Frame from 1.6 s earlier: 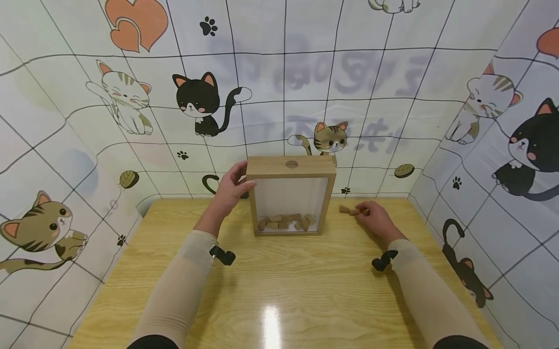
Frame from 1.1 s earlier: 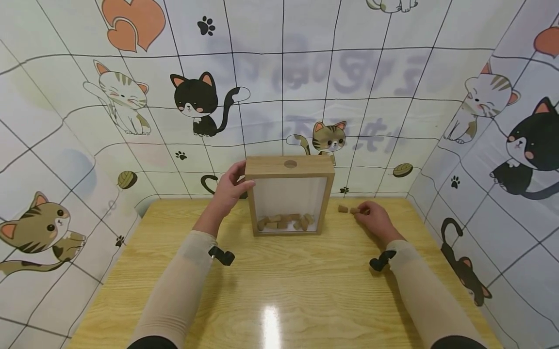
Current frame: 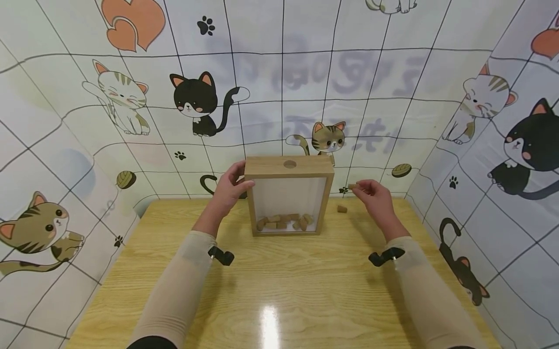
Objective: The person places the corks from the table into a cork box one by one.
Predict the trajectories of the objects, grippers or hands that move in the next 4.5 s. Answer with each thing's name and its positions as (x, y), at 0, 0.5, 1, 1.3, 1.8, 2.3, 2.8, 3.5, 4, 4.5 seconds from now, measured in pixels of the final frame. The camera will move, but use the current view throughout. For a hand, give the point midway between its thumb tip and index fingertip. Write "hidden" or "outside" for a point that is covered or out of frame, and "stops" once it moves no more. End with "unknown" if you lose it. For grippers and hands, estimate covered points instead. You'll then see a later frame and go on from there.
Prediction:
small brown cork: (352, 186) (345, 164) (335, 154) (325, 147) (304, 152) (296, 155) (292, 157) (290, 163) hidden hidden
right hand: (358, 187) (352, 164) (343, 152) (332, 147) (309, 151) (300, 154) (296, 156) (296, 160) (320, 152) (345, 159)

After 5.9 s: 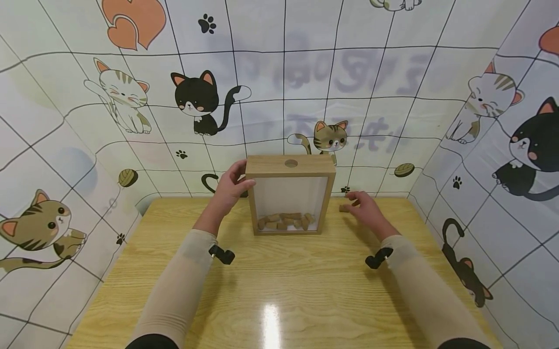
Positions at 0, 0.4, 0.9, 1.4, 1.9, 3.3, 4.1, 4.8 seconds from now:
small brown cork: (343, 208) (343, 207) (344, 207) (345, 207) (347, 206) (350, 170) (344, 157) (333, 153)
right hand: (348, 201) (346, 205) (346, 207) (344, 208) (347, 211) (350, 170) (346, 158) (336, 154)

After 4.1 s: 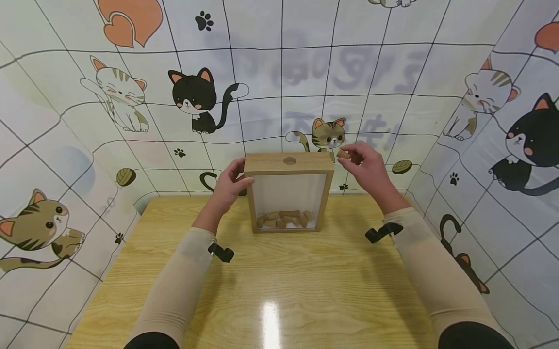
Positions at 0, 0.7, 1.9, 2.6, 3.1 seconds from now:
small brown cork: (342, 154) (331, 150) (307, 153) (295, 157) (290, 158)
right hand: (344, 155) (334, 151) (311, 150) (301, 154) (297, 157)

